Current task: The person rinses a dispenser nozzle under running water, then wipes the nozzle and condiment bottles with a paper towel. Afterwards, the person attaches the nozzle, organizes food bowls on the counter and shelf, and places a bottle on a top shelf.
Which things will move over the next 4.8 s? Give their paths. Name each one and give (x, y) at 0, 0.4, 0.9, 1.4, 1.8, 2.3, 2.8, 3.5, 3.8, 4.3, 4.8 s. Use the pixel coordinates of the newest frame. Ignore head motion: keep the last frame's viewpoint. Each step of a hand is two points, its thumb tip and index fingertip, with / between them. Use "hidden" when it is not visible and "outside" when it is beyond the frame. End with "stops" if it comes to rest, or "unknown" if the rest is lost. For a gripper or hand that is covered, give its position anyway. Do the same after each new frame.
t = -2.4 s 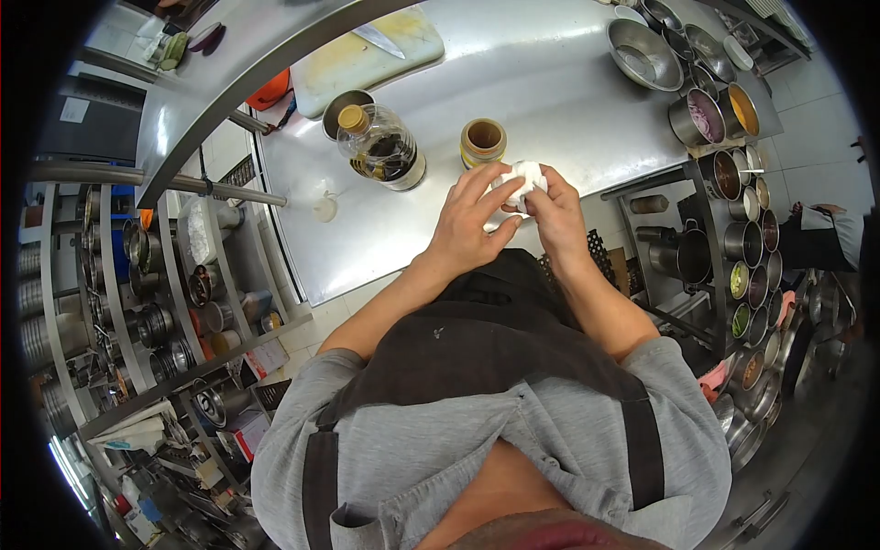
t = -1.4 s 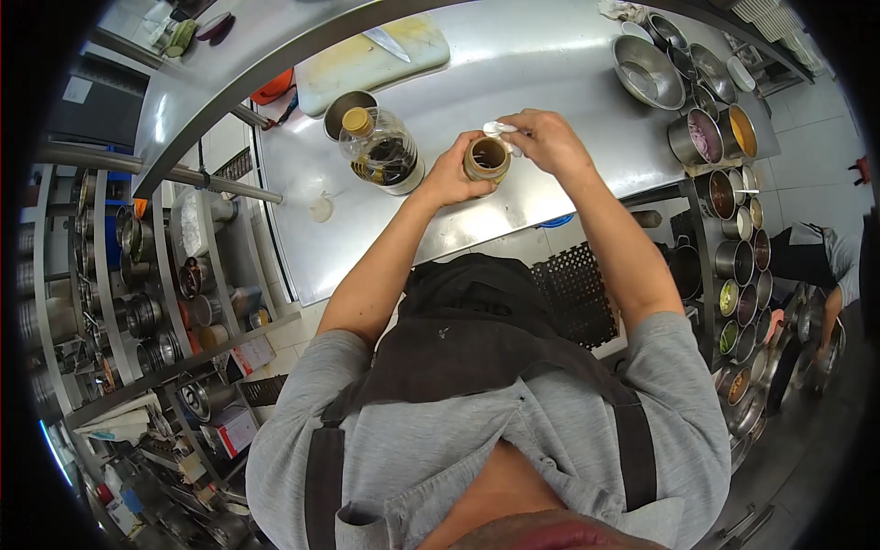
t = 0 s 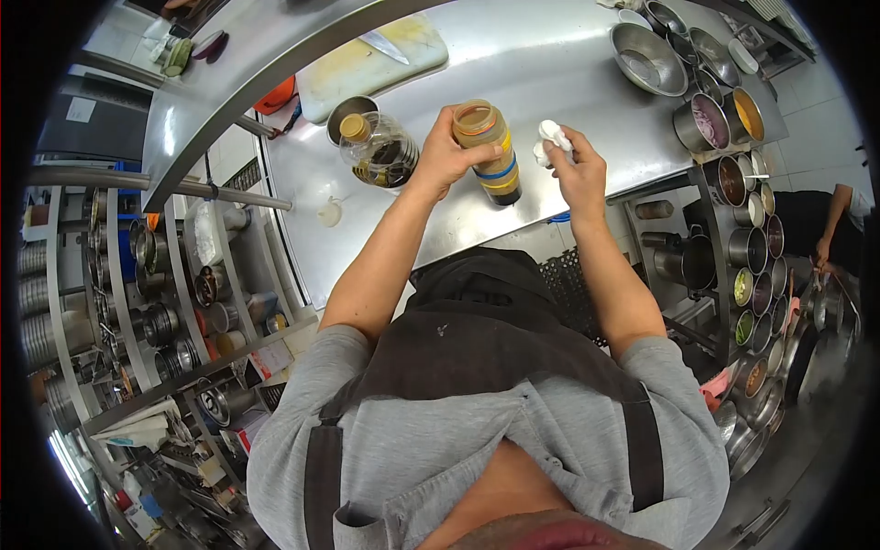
white paper towel: (551, 140) (513, 181) (464, 241) (272, 286) (254, 354) (209, 339) (240, 327) (222, 187) (207, 149) (190, 153) (175, 188)
left hand: (499, 148)/(479, 110) (494, 165)/(460, 130) (455, 242)/(455, 219) (280, 290)/(274, 276) (256, 358)/(252, 351) (212, 340)/(213, 333) (236, 329)/(238, 329) (219, 190)/(223, 184) (204, 151)/(207, 147) (187, 156)/(188, 157) (174, 188)/(174, 193)
right hand: (541, 147)/(546, 128) (510, 184)/(516, 170) (466, 245)/(462, 235) (222, 366)/(209, 359) (103, 446)/(112, 455) (82, 374)/(83, 376) unknown

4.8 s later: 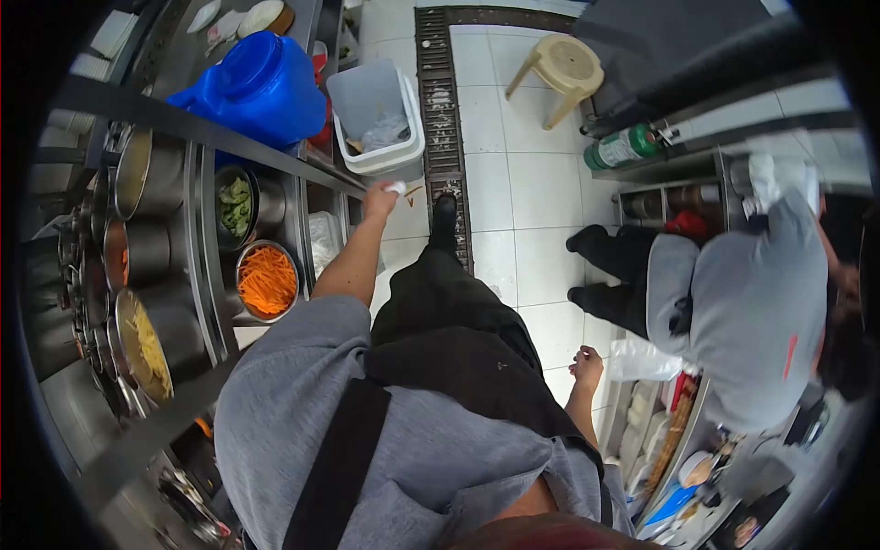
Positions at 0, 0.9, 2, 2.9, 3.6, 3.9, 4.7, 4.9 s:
large clear bottle of dark sauce: (274, 542) (274, 542) (274, 542) (274, 542) (273, 541) (274, 537) (248, 530) (246, 535)
left hand: (396, 192)/(390, 184) (399, 298)/(393, 287) (264, 439)/(261, 434) (206, 466)/(207, 463) outside outside outside outside
right hand: (579, 353)/(581, 347) (543, 213)/(544, 211) (293, 365)/(292, 363) (189, 373)/(192, 369) (157, 404)/(159, 403) (191, 446)/(194, 446) (237, 546)/(241, 544) outside/(239, 547)

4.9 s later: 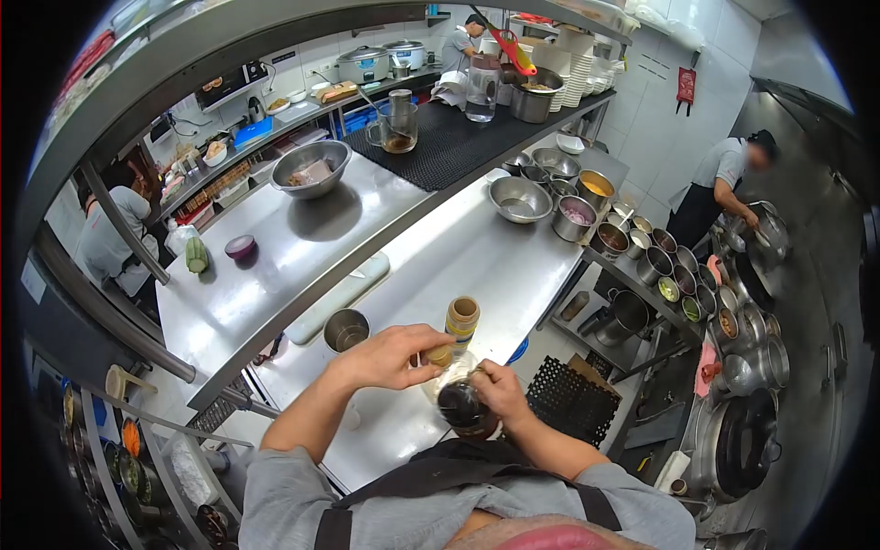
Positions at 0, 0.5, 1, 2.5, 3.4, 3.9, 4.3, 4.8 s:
large clear bottle of dark sauce: (461, 395) (512, 392) (508, 397) (516, 318) (518, 313) stops
left hand: (436, 373)/(445, 348) (474, 358)/(496, 343) (472, 374)/(493, 368) (431, 422)/(417, 392) stops
right hand: (470, 376)/(473, 385) (522, 358)/(526, 372) (504, 380)/(513, 377) (494, 305)/(520, 304) (495, 302)/(522, 297) stops

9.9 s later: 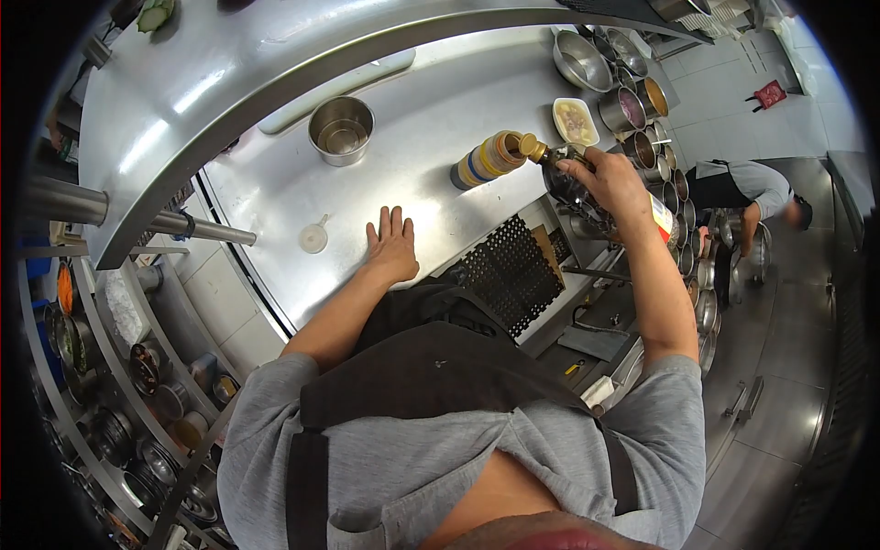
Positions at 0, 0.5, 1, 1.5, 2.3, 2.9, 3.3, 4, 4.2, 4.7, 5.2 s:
large clear bottle of dark sauce: (583, 183) (585, 182) (585, 183) (585, 183) (585, 183) (552, 200) (513, 243) (445, 186) (442, 188) (425, 189) (425, 189)
translucent nozzle cap: (312, 238) (312, 238) (312, 238) (312, 238) (312, 238) (312, 238) (312, 238) (309, 235) (308, 235) (306, 233) (299, 188)
right hand: (562, 165)/(587, 169) (562, 165)/(587, 166) (563, 164)/(587, 165) (562, 163)/(588, 165) (563, 163)/(588, 165) (560, 183)/(569, 195) (517, 242)/(523, 250) (453, 200)/(452, 196) (456, 197)/(456, 192) (492, 262)/(491, 262) (486, 271)/(488, 266)

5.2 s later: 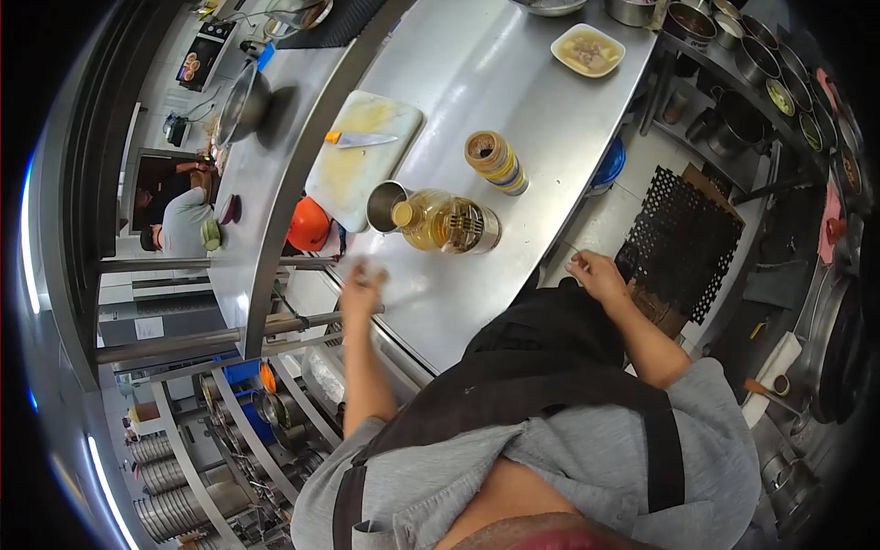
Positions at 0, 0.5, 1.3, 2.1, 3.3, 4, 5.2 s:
yellow squeeze bottle with blue band: (495, 162) (492, 158) (498, 167) (530, 208) (529, 201) stops
translucent nozzle cap: (366, 272) (473, 130) (488, 149) hidden hidden (532, 199) (524, 199)
left hand: (382, 272)/(362, 260) (480, 147)/(474, 113) (482, 166)/(495, 133) (505, 220)/(541, 197) (538, 199)/(513, 172) (517, 212)/(533, 182) (514, 215)/(529, 187)
right hand: (567, 266)/(575, 258) (486, 186)/(505, 132) (489, 179)/(498, 137) (508, 221)/(524, 181) (514, 217)/(533, 172) stops

